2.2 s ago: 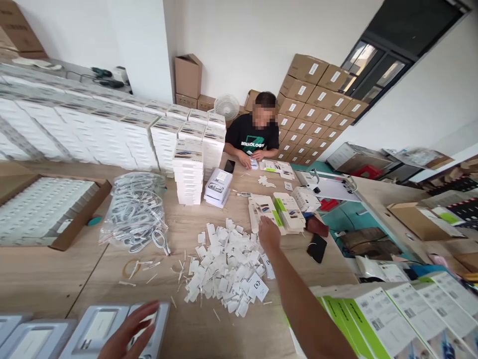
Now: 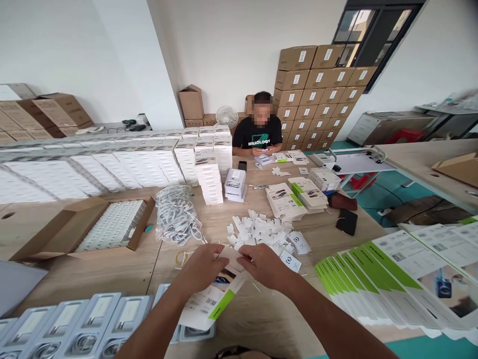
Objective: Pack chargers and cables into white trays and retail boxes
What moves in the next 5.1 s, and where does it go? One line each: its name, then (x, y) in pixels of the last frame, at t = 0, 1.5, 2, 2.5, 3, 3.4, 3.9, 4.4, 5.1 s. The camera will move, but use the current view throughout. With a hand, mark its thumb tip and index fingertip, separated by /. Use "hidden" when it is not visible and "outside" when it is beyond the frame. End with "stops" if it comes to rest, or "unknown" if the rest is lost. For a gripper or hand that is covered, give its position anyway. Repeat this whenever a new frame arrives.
white and green retail box: (213, 292) (214, 296) (182, 288) (185, 307) (190, 333) (181, 344) (182, 350) (182, 349) (178, 348)
small white plastic hang tab: hidden hidden hidden hidden (257, 261) (224, 280) (221, 276) (221, 275) (221, 285)
left hand: (225, 259)/(226, 266) (218, 278)/(219, 283) (163, 276)/(164, 269) unknown
right hand: (241, 258)/(244, 266) (244, 279)/(241, 281) (276, 268)/(276, 270) (271, 261)/(270, 264) (259, 257)/(257, 259) (230, 275)/(230, 277) (226, 274)/(218, 277) (228, 276)/(221, 280) (234, 280)/(228, 281)

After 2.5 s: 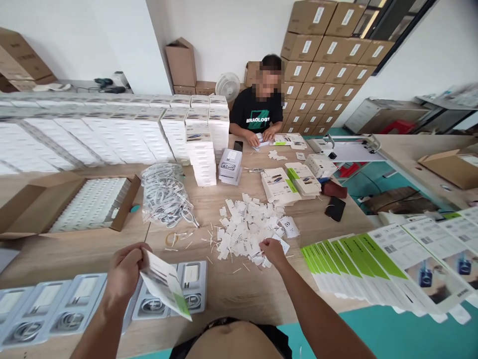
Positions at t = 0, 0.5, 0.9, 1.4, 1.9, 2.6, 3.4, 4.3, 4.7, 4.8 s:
white and green retail box: (176, 295) (181, 323) (172, 341) (173, 347) (173, 345) (169, 341) (183, 314) (211, 286) (203, 296) (201, 298)
small white plastic hang tab: hidden (251, 247) (218, 271) (215, 269) (215, 267) (215, 274) (212, 249) (219, 222) hidden hidden
right hand: (262, 244)/(261, 247) (252, 243)/(250, 245) (225, 266)/(224, 267) (221, 267)/(212, 270) (223, 268)/(215, 272) (228, 268)/(221, 268) (222, 246)/(220, 243) (233, 238)/(222, 238) (240, 243)/(213, 252) (240, 243)/(212, 252)

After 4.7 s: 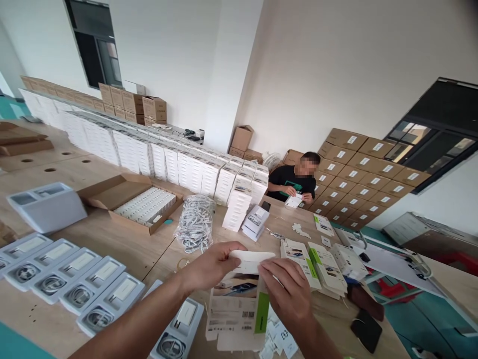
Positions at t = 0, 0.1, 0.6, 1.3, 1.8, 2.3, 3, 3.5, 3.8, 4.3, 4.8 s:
white and green retail box: (239, 301) (239, 300) (237, 298) (241, 299) (239, 308) (225, 307) (236, 298) (231, 311) (228, 315) stops
left hand: (245, 262)/(250, 263) (243, 262)/(249, 263) (247, 275)/(244, 269) (246, 276)/(252, 273) (231, 266)/(246, 244) (223, 287)/(248, 287) (238, 269)/(227, 246) (231, 264)/(229, 262) (235, 273)/(235, 269) (237, 279)/(238, 272) (239, 281)/(247, 265)
right hand: (271, 279)/(257, 270) (271, 278)/(258, 268) (264, 275)/(260, 260) (261, 275)/(260, 264) (263, 262)/(262, 261) (241, 277)/(243, 275) (260, 279)/(247, 280) (271, 285)/(260, 282) (263, 276)/(260, 278) (261, 280)/(254, 272) (259, 290)/(260, 293)

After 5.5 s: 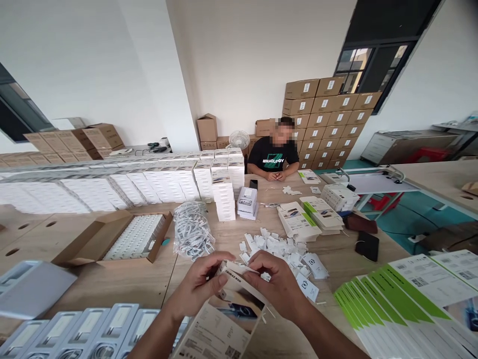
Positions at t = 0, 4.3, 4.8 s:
white and green retail box: (224, 317) (180, 329) (203, 263)
bundle of printed charger leaflets: (247, 198) (247, 198) (265, 218)
left hand: (225, 276)/(230, 258) (172, 295)/(189, 299) (192, 244)/(204, 245)
right hand: (246, 275)/(250, 278) (201, 316)/(210, 305) (266, 223)/(273, 223)

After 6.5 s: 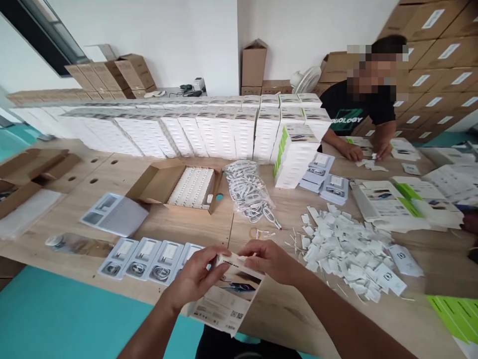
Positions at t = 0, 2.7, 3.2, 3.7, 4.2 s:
white and green retail box: (228, 294) hidden hidden hidden (245, 247)
small white paper insert: hidden (339, 207) (340, 218) (333, 221) (280, 245)
right hand: (243, 260)/(238, 258) (329, 216)/(331, 213) (334, 217)/(336, 220) (341, 221)/(339, 225) (289, 262)/(272, 250)

